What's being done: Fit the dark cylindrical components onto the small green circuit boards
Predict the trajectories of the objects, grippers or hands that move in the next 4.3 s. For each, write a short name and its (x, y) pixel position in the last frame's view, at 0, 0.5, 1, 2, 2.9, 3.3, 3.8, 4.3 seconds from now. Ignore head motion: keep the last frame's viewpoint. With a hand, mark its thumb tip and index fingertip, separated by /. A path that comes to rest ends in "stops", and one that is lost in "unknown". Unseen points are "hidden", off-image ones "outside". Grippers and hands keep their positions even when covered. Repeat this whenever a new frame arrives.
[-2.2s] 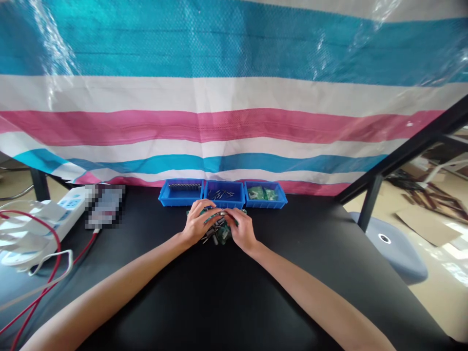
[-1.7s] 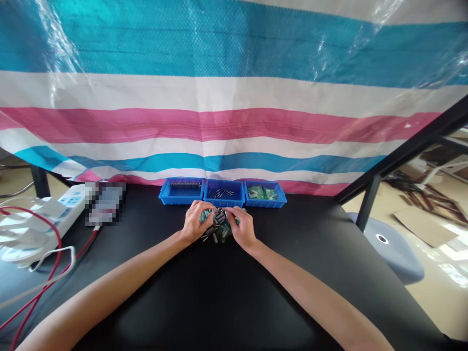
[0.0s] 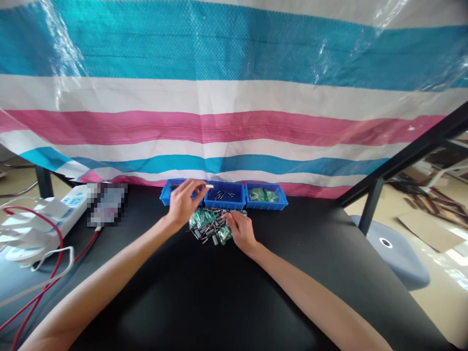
dark cylindrical component: (209, 186) (199, 187) (200, 186) hidden hidden hidden hidden hidden
green circuit board in clear bag: (200, 218) (200, 218) (200, 218) (205, 219) (206, 220) (207, 220) (214, 219) (226, 208)
left hand: (207, 191)/(206, 187) (196, 188)/(195, 187) (195, 188)/(198, 185) (197, 230)/(197, 227) (203, 222)/(203, 224) (202, 222)/(203, 225) (205, 216)/(206, 219) (222, 209)/(220, 205)

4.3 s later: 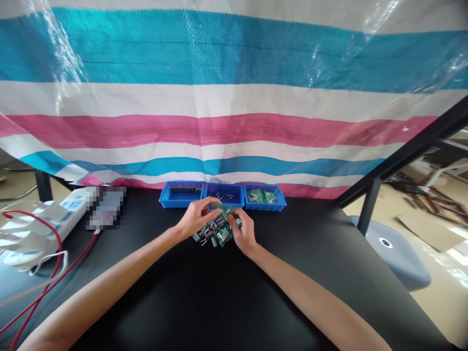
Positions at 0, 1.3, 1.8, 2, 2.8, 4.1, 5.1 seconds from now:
left hand: (220, 211)/(219, 206) (216, 219)/(212, 223) (219, 221)/(216, 223) (217, 219)/(215, 223) (217, 219)/(212, 225) (216, 220)/(212, 229) (215, 217)/(210, 222)

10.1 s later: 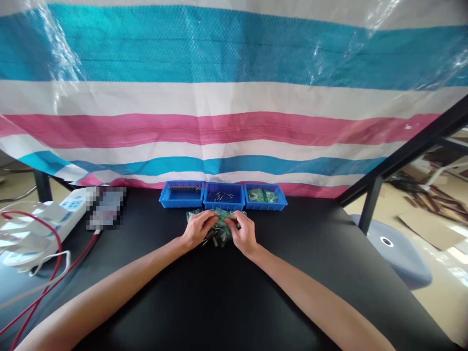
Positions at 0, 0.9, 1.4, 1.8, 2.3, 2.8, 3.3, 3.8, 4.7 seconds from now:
green circuit board in clear bag: (222, 217) (221, 217) (222, 216) (221, 216) (258, 186) (255, 195) stops
green circuit board in clear bag: (224, 236) (224, 236) (224, 236) (224, 236) (224, 236) (224, 236) (221, 216) stops
right hand: (227, 219)/(227, 224) (225, 221)/(225, 224) (228, 219)/(228, 224) (225, 222)/(227, 226) (262, 187)/(266, 194) (236, 220)/(235, 218) (228, 211)/(224, 212) (226, 218)/(229, 225) (224, 221)/(222, 217)

